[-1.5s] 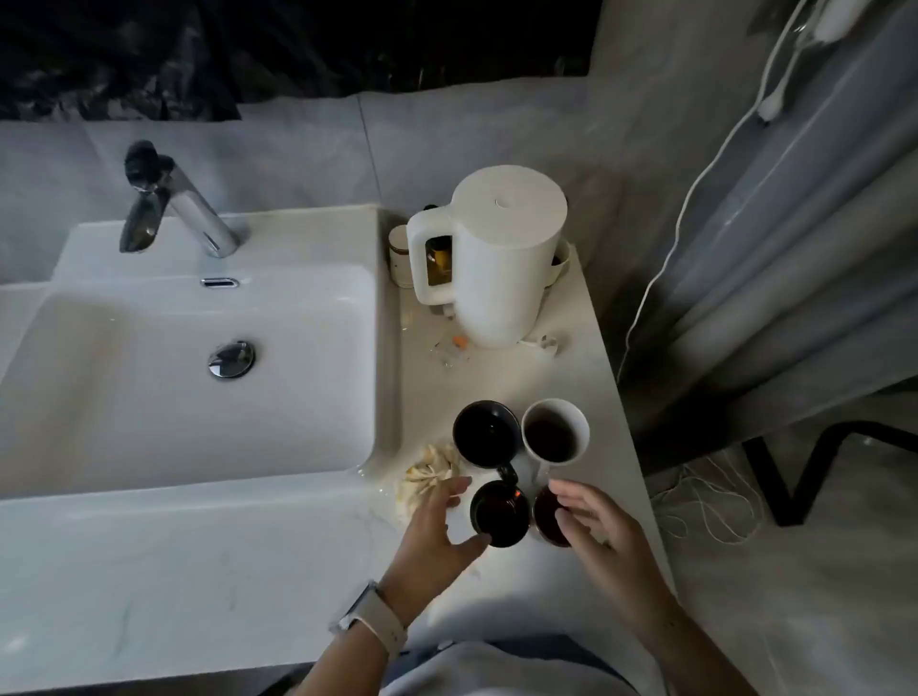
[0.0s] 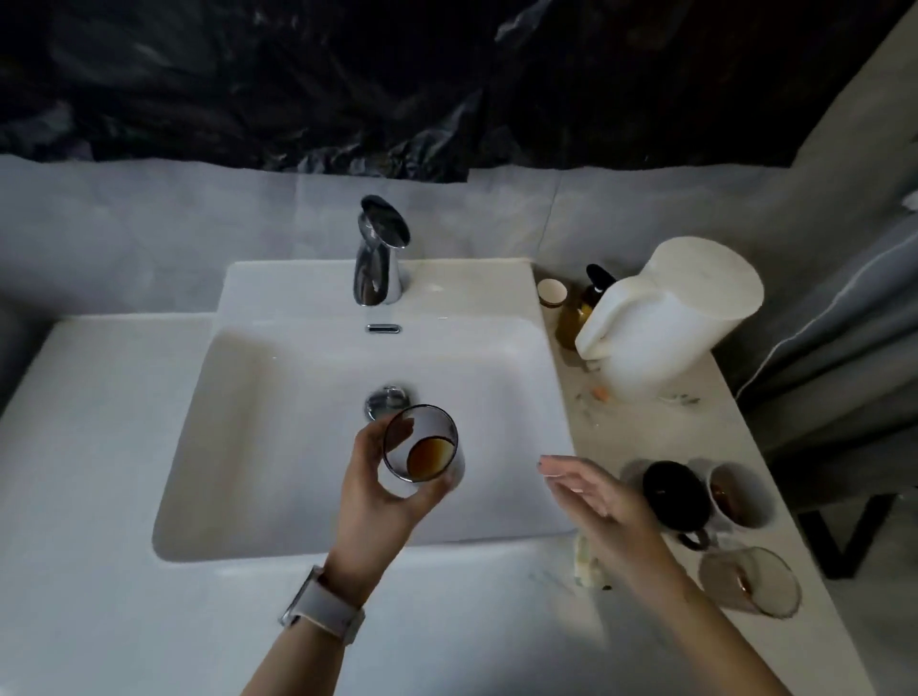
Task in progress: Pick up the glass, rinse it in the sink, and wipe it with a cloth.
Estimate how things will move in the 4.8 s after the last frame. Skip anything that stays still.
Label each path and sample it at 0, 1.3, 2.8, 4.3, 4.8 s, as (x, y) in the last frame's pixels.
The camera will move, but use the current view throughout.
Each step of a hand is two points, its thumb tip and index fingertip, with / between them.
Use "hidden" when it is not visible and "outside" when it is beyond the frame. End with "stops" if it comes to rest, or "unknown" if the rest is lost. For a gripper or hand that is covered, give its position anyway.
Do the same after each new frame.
smoky gray drinking glass: (422, 449) (353, 364) (377, 366) (331, 385) (366, 357)
cream patterned cloth: (590, 561) (590, 561) (509, 405) (468, 400) (427, 381)
chrome faucet lever: (384, 221) (371, 200) (380, 208) stops
left hand: (455, 482)/(409, 419) (377, 390)/(347, 346) (398, 394)/(371, 346) (339, 409)/(342, 367) (370, 394)/(372, 331)
right hand: (550, 489)/(537, 471) (371, 198)/(357, 226) (498, 392)/(504, 362) (446, 395)/(448, 376) (402, 363)/(421, 389)

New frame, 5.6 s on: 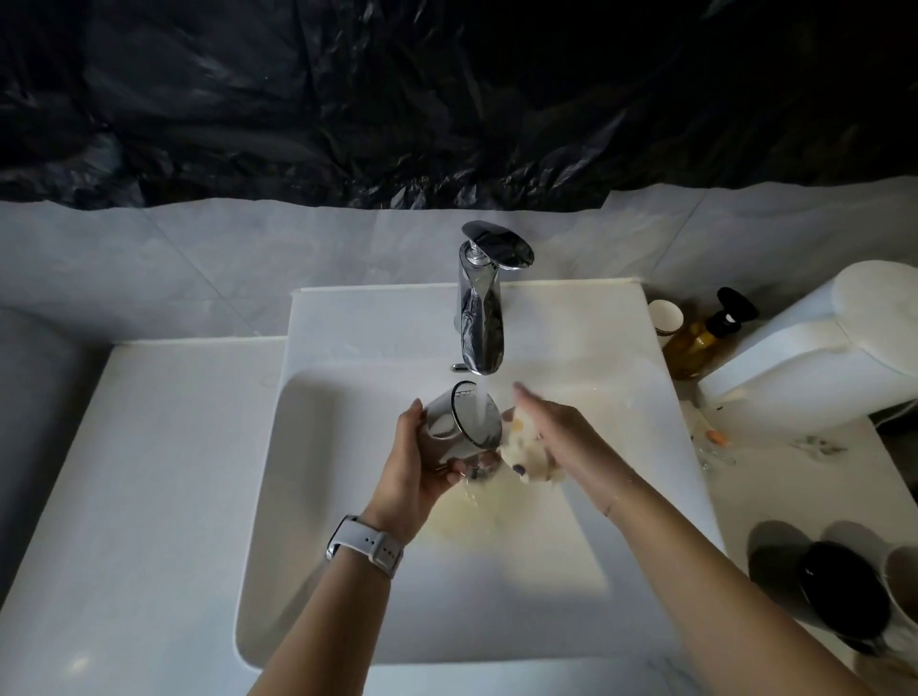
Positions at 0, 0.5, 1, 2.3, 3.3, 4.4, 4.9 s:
smoky gray drinking glass: (460, 423) (481, 434) (478, 435) (478, 431) (468, 424) (443, 420) (472, 434)
cream patterned cloth: (526, 448) (513, 429) (499, 435) (550, 402) (508, 446) (502, 464) (521, 433)
left hand: (429, 402)/(469, 421) (454, 406)/(490, 425) (451, 390)/(463, 407) (445, 399)/(478, 421) (436, 385)/(466, 411) (412, 397)/(427, 426) (440, 412)/(446, 429)
right hand: (508, 390)/(516, 428) (511, 431)/(485, 422) (488, 452)/(459, 433) (553, 394)/(555, 399) (481, 420)/(490, 439) (481, 410)/(475, 437) (508, 397)/(493, 407)

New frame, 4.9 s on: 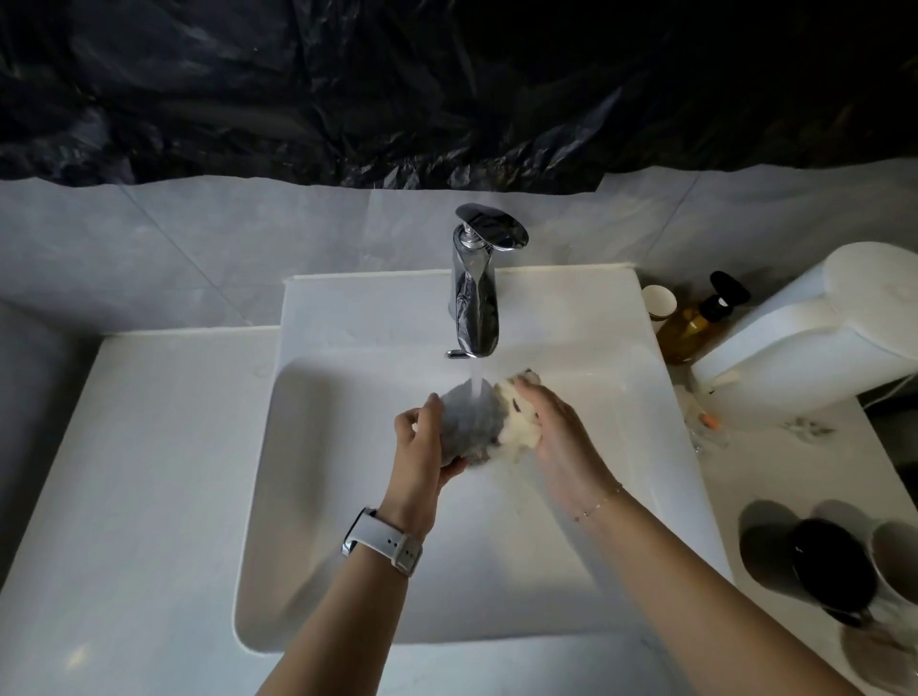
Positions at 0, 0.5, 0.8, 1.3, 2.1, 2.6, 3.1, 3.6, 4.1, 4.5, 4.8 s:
smoky gray drinking glass: (468, 419) (464, 414) (462, 414) (435, 405) (483, 449) (464, 435) (457, 418) (460, 410) (472, 404) (467, 405) (460, 418)
cream patterned cloth: (516, 416) (497, 412) (504, 431) (503, 462) (464, 379) (471, 400) (505, 414) (519, 422) (514, 376) (483, 396) (494, 408)
left hand: (436, 397)/(442, 414) (438, 382)/(444, 394) (441, 385)/(445, 389) (427, 373)/(456, 392) (479, 397)/(510, 409) (453, 387)/(477, 393) (443, 376)/(477, 386) (457, 452)/(454, 381) (468, 370)/(472, 375) (444, 371)/(490, 382) (433, 376)/(480, 391)
right hand: (503, 380)/(488, 390) (472, 386)/(489, 419) (475, 384)/(498, 402) (482, 401)/(465, 430) (478, 377)/(462, 367) (478, 405)/(466, 389) (476, 432)/(489, 381) (488, 403)/(489, 404) (504, 373)/(494, 360) (483, 402)/(476, 373) (488, 402)/(476, 388)

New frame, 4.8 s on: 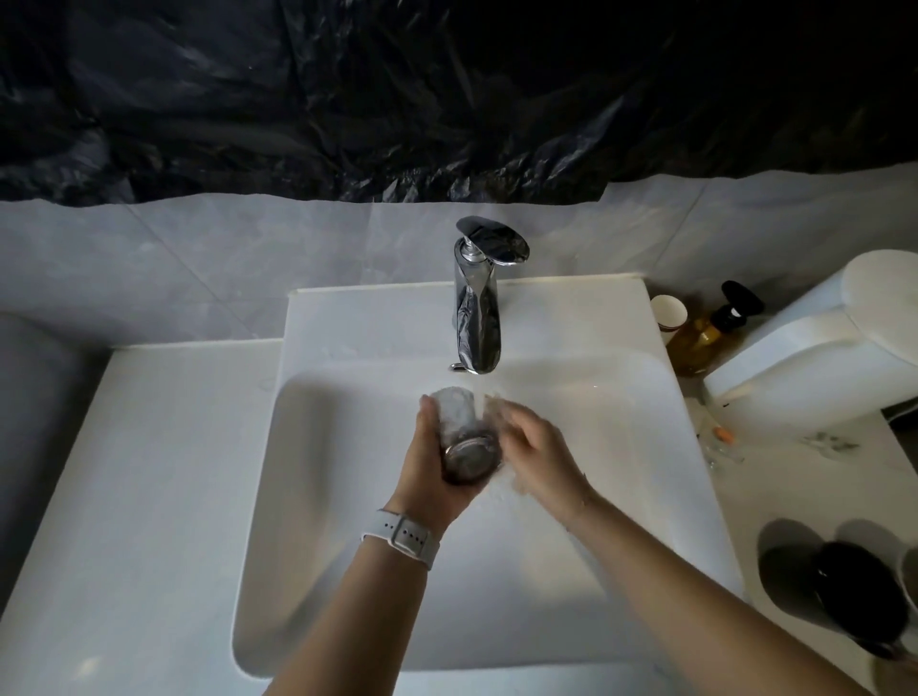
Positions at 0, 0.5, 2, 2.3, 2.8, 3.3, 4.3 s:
smoky gray drinking glass: (463, 433) (456, 415) (472, 445) (473, 441) (479, 430) (469, 421) (462, 414)
cream patterned cloth: (498, 423) (500, 449) (480, 391) (488, 398) (508, 481) (551, 463) (530, 448)
left hand: (435, 391)/(483, 406) (427, 376)/(480, 391) (439, 444)/(457, 440) (424, 418)/(462, 427) (459, 451)/(440, 408) (498, 463)/(465, 404) (437, 387)/(473, 390)
right hand: (492, 417)/(480, 403) (493, 409)/(480, 405) (496, 396)/(484, 379) (485, 402)/(481, 385) (509, 399)/(472, 417) (555, 444)/(523, 443) (494, 390)/(501, 415)

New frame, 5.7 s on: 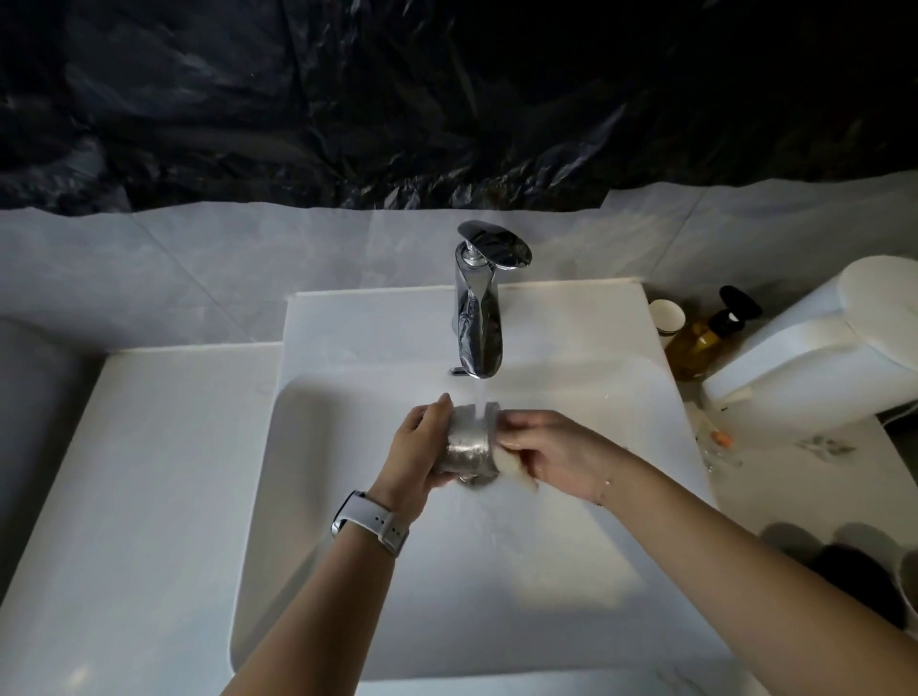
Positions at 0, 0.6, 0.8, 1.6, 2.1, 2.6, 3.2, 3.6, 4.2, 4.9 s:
cream patterned cloth: (511, 461) (513, 457) (509, 421) (494, 447) (493, 431) (487, 428) (476, 430) (485, 429) (516, 416) (503, 445)
left hand: (451, 398)/(464, 414) (447, 401)/(478, 420) (445, 399)/(455, 407) (452, 411)/(464, 426) (460, 410)/(478, 421) (464, 411)/(494, 426) (442, 403)/(471, 438) (437, 397)/(455, 412) (447, 412)/(481, 427) (443, 417)/(466, 441)
right hand: (486, 440)/(473, 441) (487, 426)/(501, 452) (491, 403)/(500, 423) (476, 397)/(490, 438) (473, 404)/(475, 422) (455, 415)/(469, 436) (437, 425)/(453, 427) (466, 393)/(476, 432) (495, 427)/(497, 386) (482, 446)/(501, 458)

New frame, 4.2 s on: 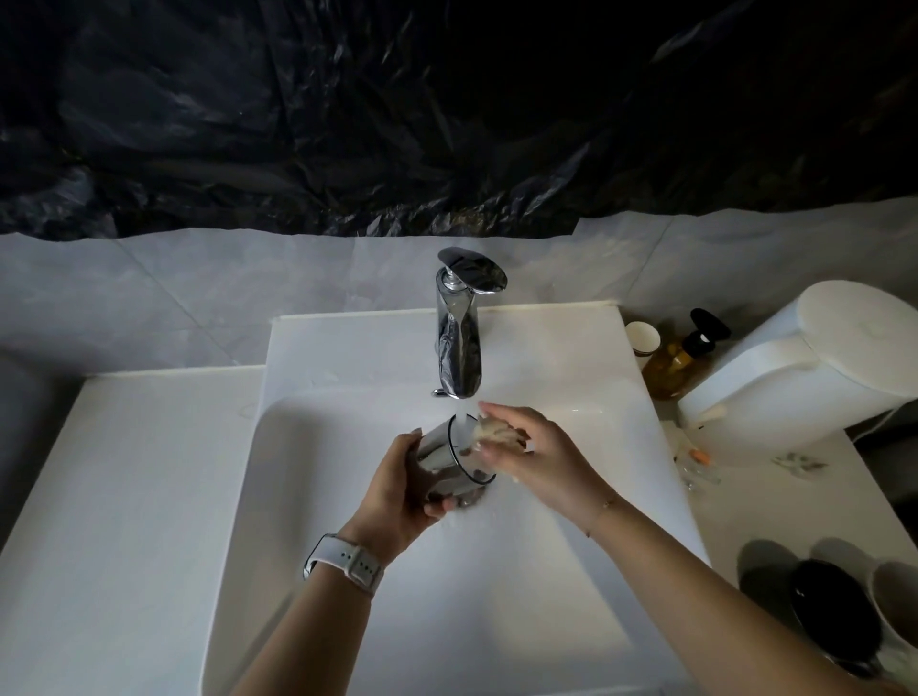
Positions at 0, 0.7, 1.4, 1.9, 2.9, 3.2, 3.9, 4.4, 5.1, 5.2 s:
smoky gray drinking glass: (453, 456) (452, 472) (460, 463) (440, 453) (474, 459) (480, 482) (438, 450) (451, 460) (390, 479) (391, 488)
cream patterned cloth: (496, 436) (484, 466) (502, 468) (481, 445) (530, 454) (507, 456) (443, 440) (520, 464) (486, 472) (483, 480)
left hand: (430, 434)/(463, 448) (426, 438)/(448, 462) (433, 439)/(476, 456) (468, 489)/(438, 416) (456, 410)/(491, 426) (466, 430)/(506, 448) (424, 406)/(470, 420) (469, 447)/(450, 425) (434, 513)/(385, 443) (415, 524)/(389, 444)
right hand: (476, 447)/(478, 407) (463, 468)/(483, 479) (481, 472)/(480, 476) (462, 444)/(472, 444) (526, 443)/(535, 434) (485, 460)/(480, 436) (458, 462)/(423, 437) (516, 441)/(512, 439) (465, 462)/(468, 452) (462, 464)/(464, 454)

